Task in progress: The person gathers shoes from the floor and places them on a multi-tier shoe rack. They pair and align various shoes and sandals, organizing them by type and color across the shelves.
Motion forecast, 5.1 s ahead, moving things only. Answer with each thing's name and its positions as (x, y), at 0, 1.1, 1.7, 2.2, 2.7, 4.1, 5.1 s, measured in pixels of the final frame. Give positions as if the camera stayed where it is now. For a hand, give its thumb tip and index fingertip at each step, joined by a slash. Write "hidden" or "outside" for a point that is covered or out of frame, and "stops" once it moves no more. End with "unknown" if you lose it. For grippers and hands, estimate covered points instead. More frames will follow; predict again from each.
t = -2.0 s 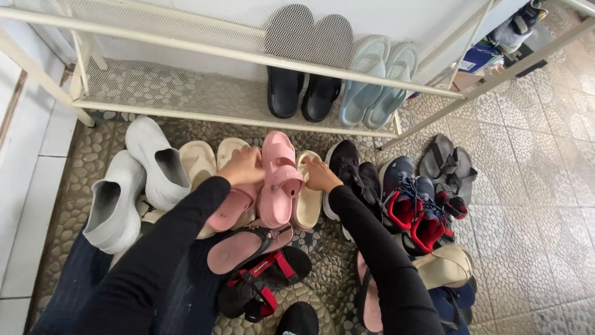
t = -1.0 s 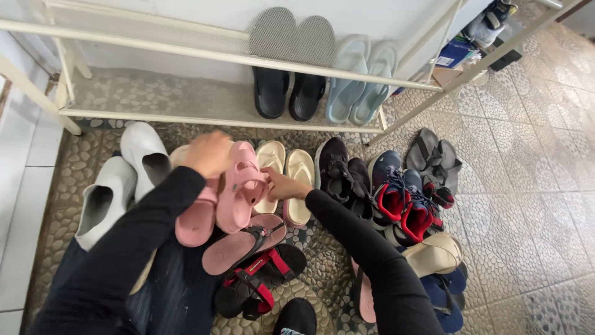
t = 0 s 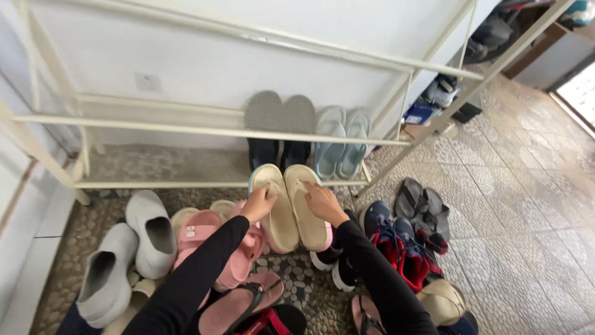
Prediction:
pink double-strap sandal with bunny charm: (195, 237) (195, 237) (195, 237) (195, 237) (195, 237) (263, 240) (275, 228)
pink double-strap sandal: (242, 256) (242, 256) (242, 256) (242, 256) (242, 256) (302, 233) (307, 234)
cream flip-flop with pink-blue sole (left foot): (273, 208) (191, 139) (188, 135) (188, 136) (195, 134) stops
cream flip-flop with pink-blue sole (right foot): (309, 207) (231, 145) (225, 137) (226, 140) (231, 136) stops
beige slide with black logo: (130, 307) (130, 307) (130, 307) (130, 307) (130, 307) (130, 307) (138, 290)
left hand: (277, 196)/(271, 201) (194, 141)/(190, 140) (192, 147)/(191, 145) (194, 142)/(195, 143) (192, 177)/(192, 178) (172, 262)/(169, 262) (157, 276)/(159, 262)
right hand: (304, 193)/(302, 183) (236, 143)/(238, 134) (231, 139)/(233, 134) (229, 142)/(230, 138) (205, 202)/(218, 187) (253, 241)/(254, 215) (189, 238)/(193, 244)

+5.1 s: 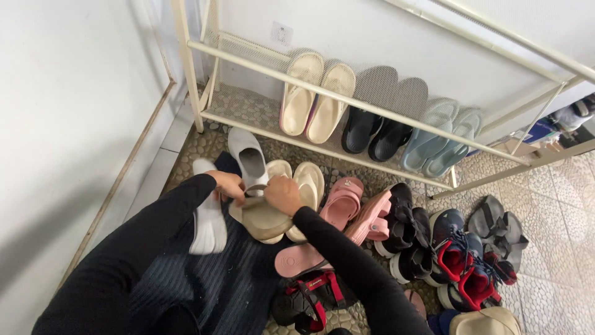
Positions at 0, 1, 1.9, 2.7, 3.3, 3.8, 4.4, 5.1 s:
beige slide with black logo: (260, 216) (238, 124) (258, 66) (261, 58) (292, 112) stops
beige slide with black logo: (485, 323) (485, 323) (485, 323) (485, 323) (485, 323) (485, 323) (488, 322) (467, 253)
left hand: (242, 208)/(241, 197) (233, 128)/(217, 112) (252, 86)/(246, 81) (269, 97)/(251, 78) (390, 171)/(388, 156) (466, 257)/(463, 246) (471, 306)/(468, 292) (450, 243)/(439, 229)
right hand: (271, 185)/(274, 191) (265, 128)/(267, 120) (273, 87)/(277, 91) (287, 99)/(287, 100) (417, 177)/(419, 166) (518, 283)/(519, 276) (479, 323)/(508, 331) (481, 256)/(488, 240)

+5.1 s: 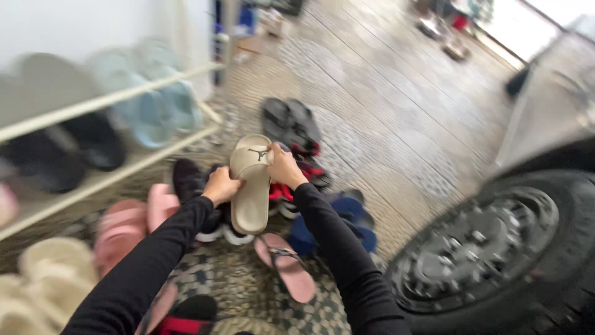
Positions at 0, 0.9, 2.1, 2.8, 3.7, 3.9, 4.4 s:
beige slide with black logo: (250, 183) outside outside outside outside stops
thick cream flip-flop (left foot): (14, 307) (14, 307) (14, 307) (14, 307) (14, 307) (14, 307) outside
thick cream flip-flop (right foot): (58, 274) (58, 274) (58, 274) (58, 274) (58, 274) (58, 274) (85, 293)
left hand: (245, 180)/(234, 175) outside outside outside outside (28, 240)/(20, 232) (64, 305)/(51, 314)
right hand: (272, 168)/(269, 150) outside outside outside (8, 247)/outside (64, 227)/(43, 211) (94, 273)/(93, 266)

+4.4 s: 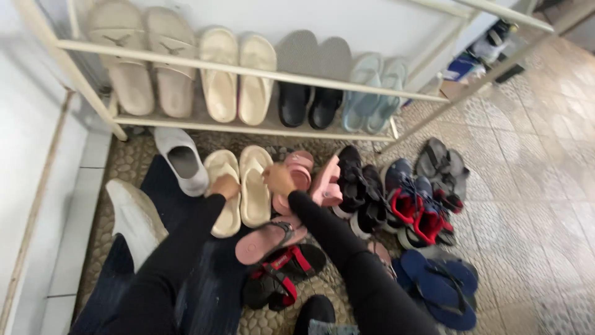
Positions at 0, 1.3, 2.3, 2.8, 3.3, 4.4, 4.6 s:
thick cream flip-flop (left foot): (223, 193) (194, 148) (111, 45) outside outside outside outside
thick cream flip-flop (right foot): (256, 186) (240, 129) (211, 91) (212, 94) outside outside outside
left hand: (242, 185)/(231, 184) (232, 136)/(219, 136) (165, 58)/(151, 48) outside outside (100, 6)/outside (115, 28)/outside
right hand: (263, 178)/(263, 174) (229, 145)/(234, 140) (194, 103)/(205, 99) (197, 102)/(210, 99) (164, 6)/(181, 5) outside (161, 4)/outside

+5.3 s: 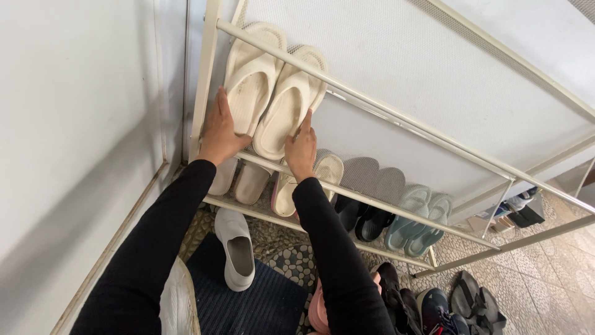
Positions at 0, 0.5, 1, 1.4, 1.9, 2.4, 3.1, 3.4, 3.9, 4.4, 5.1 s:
pink double-strap sandal with bunny charm: (317, 307) (317, 307) (317, 307) (343, 294) (329, 287) (346, 285) (338, 178) (326, 151) (338, 117) (338, 120) (337, 122)
pink double-strap sandal: (363, 315) (363, 315) (363, 315) (363, 306) (361, 298) (392, 303) (442, 231) (420, 203) (413, 140) (394, 137) (397, 135)
thick cream flip-flop (left foot): (251, 82) (249, 102) stops
left hand: (249, 138)/(223, 86) (284, 156)/(274, 109) (365, 266)/(366, 256) (341, 293)/(336, 273) (316, 295)/(306, 279) (329, 302)/(328, 294) (317, 200)/(311, 183) (306, 169)/(301, 155) (319, 136)/(312, 124) stops
right hand: (292, 138)/(311, 111) (317, 171)/(339, 131) (373, 260)/(377, 234) (375, 315)/(377, 318) (355, 297)/(352, 302) (380, 296)/(380, 306) (389, 217)/(391, 232) (371, 191)/(374, 207) (367, 143)/(370, 153) (354, 147)/(360, 149) (355, 145)/(357, 145)

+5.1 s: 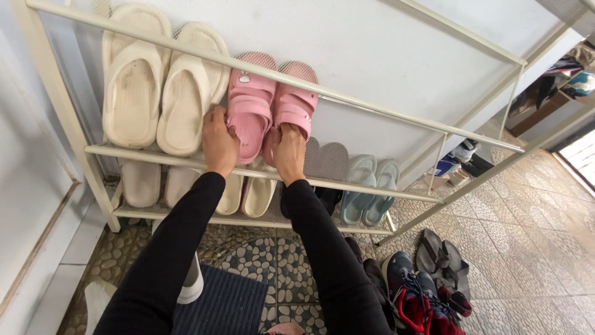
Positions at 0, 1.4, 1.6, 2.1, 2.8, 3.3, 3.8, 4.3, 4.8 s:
pink flip-flop with black strap: (284, 329) (284, 329) (284, 329) outside outside outside (335, 227) (345, 166) (360, 131)
pink flip-flop with black strap: outside outside outside outside outside outside (394, 256) (394, 180) (419, 137)
left hand: (232, 128)/(226, 115) (296, 214)/(290, 213) (302, 263)/(296, 263) outside/(275, 328) (339, 334)/(342, 322) (357, 331)/(355, 316) (331, 216)/(320, 203) (345, 160)/(331, 152) (347, 130)/(335, 122)
right hand: (274, 128)/(278, 128) (309, 221)/(305, 218) (305, 255)/(302, 254) outside/(306, 331) outside outside (373, 224)/(380, 198) (376, 164)/(379, 145) (375, 136)/(381, 122)

